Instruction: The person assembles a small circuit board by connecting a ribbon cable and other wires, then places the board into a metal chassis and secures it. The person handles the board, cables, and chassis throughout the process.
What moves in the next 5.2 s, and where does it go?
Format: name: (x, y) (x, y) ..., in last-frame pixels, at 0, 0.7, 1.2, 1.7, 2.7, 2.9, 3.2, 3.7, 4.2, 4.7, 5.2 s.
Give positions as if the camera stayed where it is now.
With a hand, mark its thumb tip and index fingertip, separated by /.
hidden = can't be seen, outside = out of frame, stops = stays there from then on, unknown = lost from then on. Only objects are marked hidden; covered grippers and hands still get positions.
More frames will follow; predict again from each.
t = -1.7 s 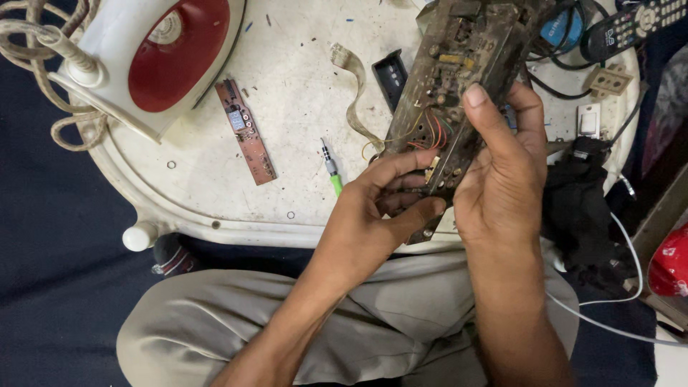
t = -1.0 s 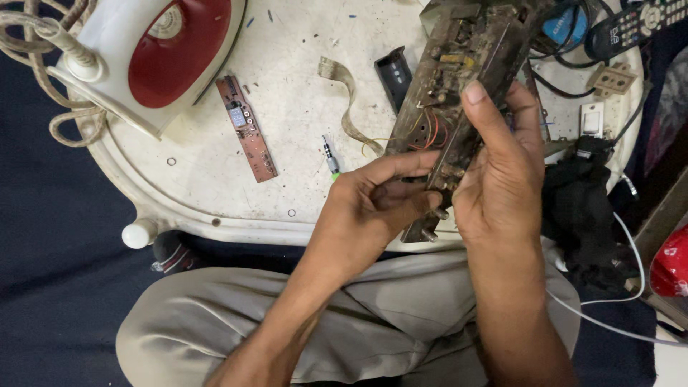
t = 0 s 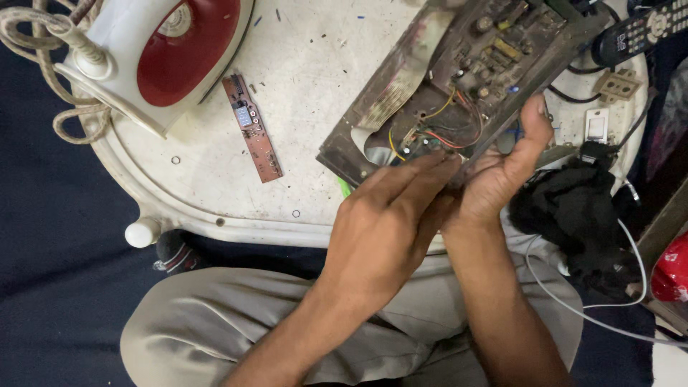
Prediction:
metal chassis with circuit boards and ribbon cable: (462, 86) (463, 88) (467, 88) (472, 79) (374, 79) (340, 75) (323, 82) (328, 99) (347, 99) (360, 99) (394, 80)
left hand: (447, 207)/(449, 160) (434, 212)/(451, 166) (377, 144)/(383, 136) (431, 196)/(437, 139) (375, 144)/(371, 108) (355, 133)/(350, 102) (355, 134)/(348, 112) (372, 138)/(358, 128) (383, 139)/(376, 127) (385, 148)/(388, 130) (388, 166)/(380, 157)
right hand: (546, 106)/(480, 78) (550, 111)/(494, 80) (561, 108)/(496, 76) (560, 116)/(489, 74) (476, 106)/(477, 91) (464, 135)/(444, 146) (418, 161)/(396, 154) (426, 141)/(417, 112) (452, 128)/(435, 105) (469, 117)/(451, 102) (503, 101)/(484, 87)

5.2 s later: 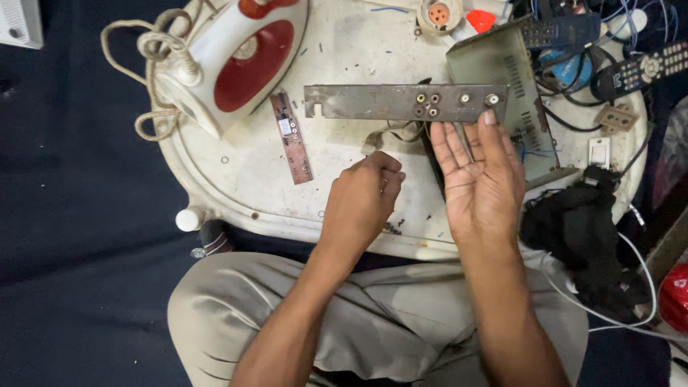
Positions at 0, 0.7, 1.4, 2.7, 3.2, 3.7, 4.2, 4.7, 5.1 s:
metal chassis with circuit boards and ribbon cable: (405, 103) (400, 100) (386, 103) (373, 114) (379, 114) (385, 109) (384, 106) (362, 120) (369, 115)
small metal ring nut: (225, 160) (225, 160) (225, 160) hidden hidden hidden hidden (452, 136) (485, 130)
left hand: (399, 175)/(392, 168) (401, 170)/(396, 147) (329, 163)/(323, 156) (264, 157)/(259, 158) (262, 163)/(258, 164) (261, 165)/(257, 166) (262, 169)/(257, 168) (424, 151)/(430, 135) (458, 138)/(462, 129)
right hand: (493, 120)/(478, 110) (479, 122)/(471, 111) (459, 130)/(456, 115) (443, 141)/(442, 119) (458, 132)/(453, 116) (464, 128)/(457, 115) (461, 127)/(454, 118) (448, 156)/(440, 141) (452, 161)/(443, 146)

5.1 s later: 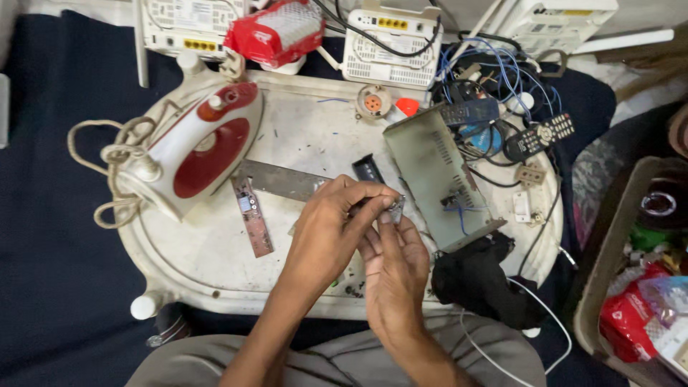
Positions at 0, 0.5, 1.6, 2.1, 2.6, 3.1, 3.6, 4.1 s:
small metal ring nut: (394, 201) hidden (403, 201) (400, 201) (408, 200) stops
left hand: (384, 204)/(388, 195) (398, 214)/(399, 196) (395, 216)/(386, 183) (398, 210)/(387, 191) (396, 213)/(395, 193) (400, 218)/(387, 187) (399, 210)/(390, 194) (393, 210)/(392, 191)

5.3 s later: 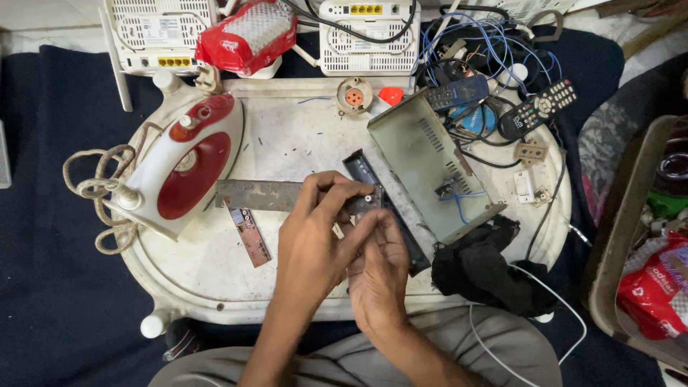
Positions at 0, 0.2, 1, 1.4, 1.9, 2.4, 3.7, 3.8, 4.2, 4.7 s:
left hand: (377, 217)/(365, 189) (370, 208)/(371, 188) (374, 213)/(368, 187) (376, 217)/(356, 186) (376, 206)/(363, 186) (376, 216)/(364, 185) (375, 210)/(364, 191) (375, 212)/(371, 191) (374, 208)/(373, 183) (367, 208)/(371, 174)

